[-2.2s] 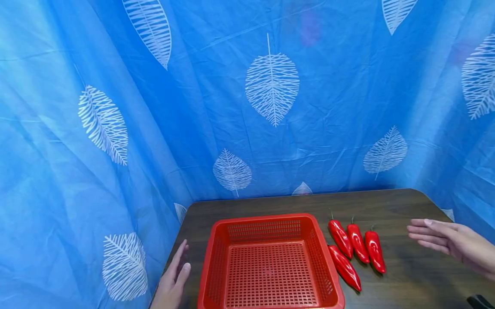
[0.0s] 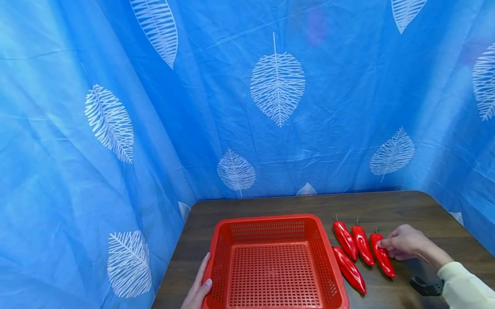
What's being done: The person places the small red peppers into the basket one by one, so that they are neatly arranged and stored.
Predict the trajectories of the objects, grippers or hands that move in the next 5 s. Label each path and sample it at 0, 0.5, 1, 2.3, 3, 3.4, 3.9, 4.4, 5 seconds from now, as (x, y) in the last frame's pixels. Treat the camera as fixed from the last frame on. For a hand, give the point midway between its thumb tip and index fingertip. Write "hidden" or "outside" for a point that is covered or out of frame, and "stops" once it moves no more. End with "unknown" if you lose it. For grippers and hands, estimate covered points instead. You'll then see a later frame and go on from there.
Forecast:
small red pepper: (382, 255) hidden hidden (308, 256) (253, 254) (236, 257) (229, 270) (229, 279) (231, 282)

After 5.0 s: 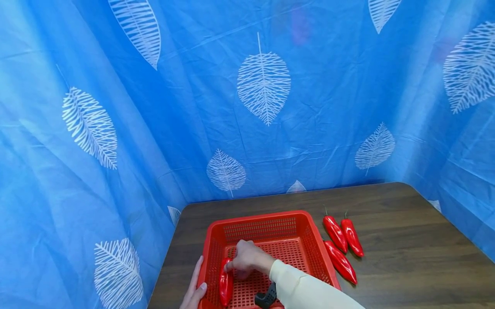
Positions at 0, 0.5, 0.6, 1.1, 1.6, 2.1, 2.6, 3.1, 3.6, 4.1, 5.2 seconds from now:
small red pepper: (352, 238) (352, 238) (352, 238) (352, 238) (352, 238) (352, 238) (352, 238) (352, 238) (352, 238) (350, 236) (356, 220)
right hand: (231, 272) (235, 264) (238, 260) (262, 238) (292, 225) (331, 216) (364, 220) (368, 223) (363, 227) (355, 230) (358, 221)

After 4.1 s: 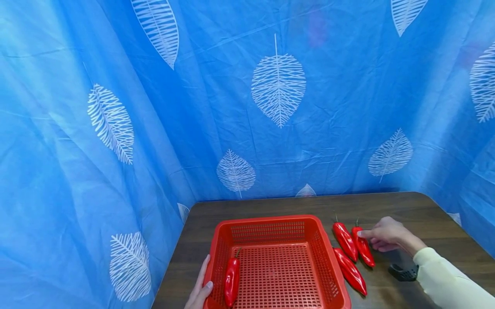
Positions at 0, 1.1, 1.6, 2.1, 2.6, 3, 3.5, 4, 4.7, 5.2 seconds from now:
small red pepper: (364, 246) (369, 233) (370, 227) (362, 223) (334, 228) (301, 232) (254, 239) (238, 253) (245, 269) (247, 273)
right hand: (367, 239) (370, 230) (375, 223) (369, 218) (340, 218) (303, 222) (256, 228) (239, 245) (245, 261) (247, 266)

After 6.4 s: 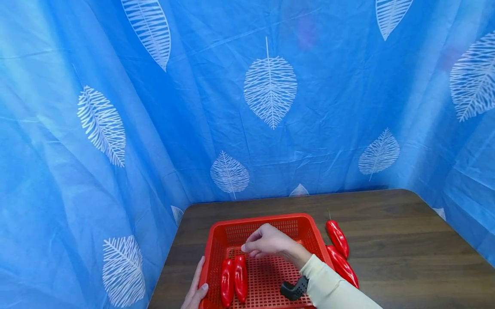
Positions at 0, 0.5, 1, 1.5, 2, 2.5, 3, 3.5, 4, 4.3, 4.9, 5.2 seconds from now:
right hand: (245, 251) (267, 235) (299, 225) (336, 221) (354, 225) (353, 227) (349, 226) (339, 228) (337, 230) (342, 226) (350, 225) (347, 225)

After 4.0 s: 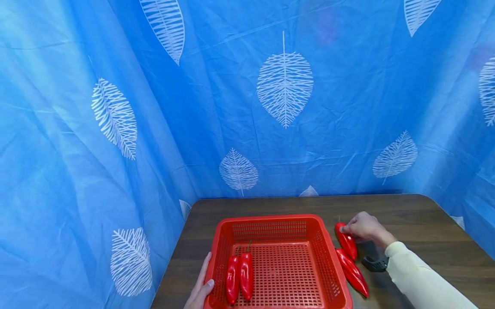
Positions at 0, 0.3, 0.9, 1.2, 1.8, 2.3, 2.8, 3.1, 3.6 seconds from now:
small red pepper: (346, 242) (351, 241) (356, 245) (353, 246) (330, 248) (306, 249) (277, 249) (264, 248) (257, 256)
right hand: (347, 234) (352, 231) (361, 230) (359, 230) (332, 230) (307, 231) (277, 233) (264, 233) (257, 246)

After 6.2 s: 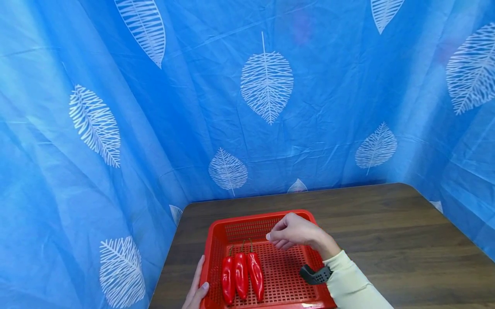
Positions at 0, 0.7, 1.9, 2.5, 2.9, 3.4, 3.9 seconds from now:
right hand: (270, 241) (311, 218) (349, 233) (340, 238) (336, 243) (336, 245) (341, 243)

